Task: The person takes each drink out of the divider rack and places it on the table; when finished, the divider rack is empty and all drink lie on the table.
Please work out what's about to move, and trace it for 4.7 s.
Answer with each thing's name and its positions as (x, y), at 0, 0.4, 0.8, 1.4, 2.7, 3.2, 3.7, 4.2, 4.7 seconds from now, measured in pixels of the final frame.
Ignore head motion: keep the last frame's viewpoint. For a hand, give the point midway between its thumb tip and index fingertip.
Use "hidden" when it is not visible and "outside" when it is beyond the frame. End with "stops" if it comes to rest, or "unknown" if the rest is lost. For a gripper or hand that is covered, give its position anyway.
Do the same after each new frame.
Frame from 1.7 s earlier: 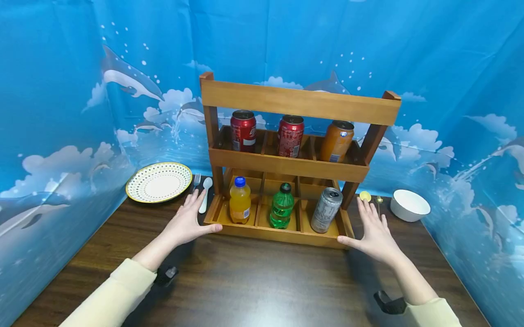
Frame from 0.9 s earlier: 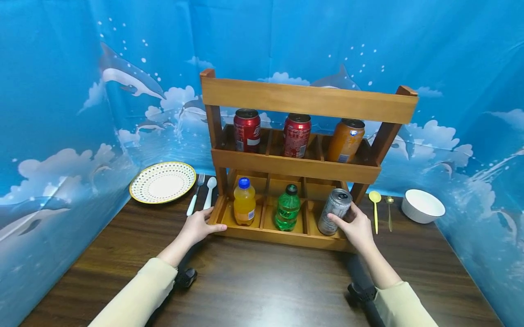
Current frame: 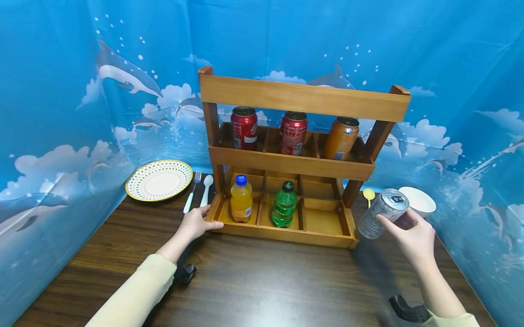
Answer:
silver can: (382, 213) (385, 230) stops
green soda bottle: (284, 205) (284, 205) (284, 205) (284, 205) (291, 208) (339, 215) (417, 242) (413, 240) (412, 240)
right hand: (379, 212) (384, 226) (384, 228) (372, 201) (288, 200) (339, 210) (423, 235) stops

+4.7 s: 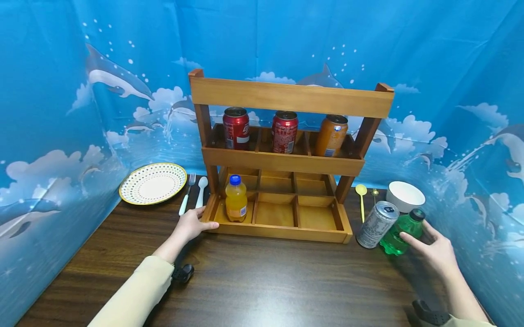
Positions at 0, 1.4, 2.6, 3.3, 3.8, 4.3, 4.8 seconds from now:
orange drink bottle with blue cap: (236, 200) (235, 200) (312, 212) (420, 253) (432, 244) (431, 240) (434, 237)
right hand: (411, 224) (228, 188) (311, 201) (424, 240) (442, 236) (439, 232) (427, 196)

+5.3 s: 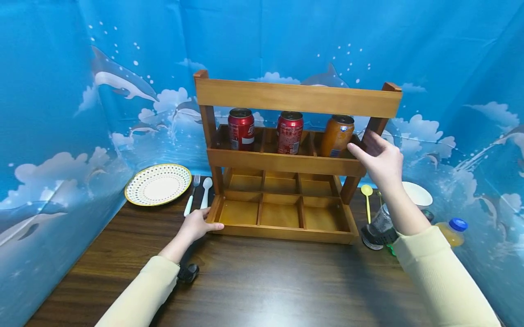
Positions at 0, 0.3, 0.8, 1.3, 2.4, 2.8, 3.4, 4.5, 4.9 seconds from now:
orange soda can: (337, 136) (336, 136) (337, 138) (371, 141) (395, 257) (396, 264) stops
right hand: (354, 137) (333, 124) (333, 131) (374, 137) (397, 246) (398, 252) (401, 239) (286, 125) (282, 126)

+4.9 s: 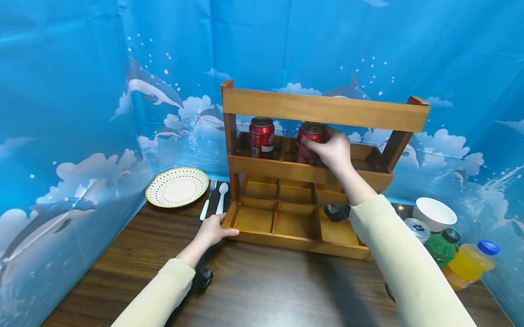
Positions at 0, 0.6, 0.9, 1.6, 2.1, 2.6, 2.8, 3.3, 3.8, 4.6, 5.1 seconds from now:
red cola can: (309, 143) (331, 152) (380, 175) (496, 256) (465, 287) (456, 289) (456, 288) (463, 289) stops
right hand: (303, 135) (328, 151) (384, 169) (493, 246) (462, 278) (454, 281) (453, 280) (447, 240) (341, 154) (254, 132) (255, 139)

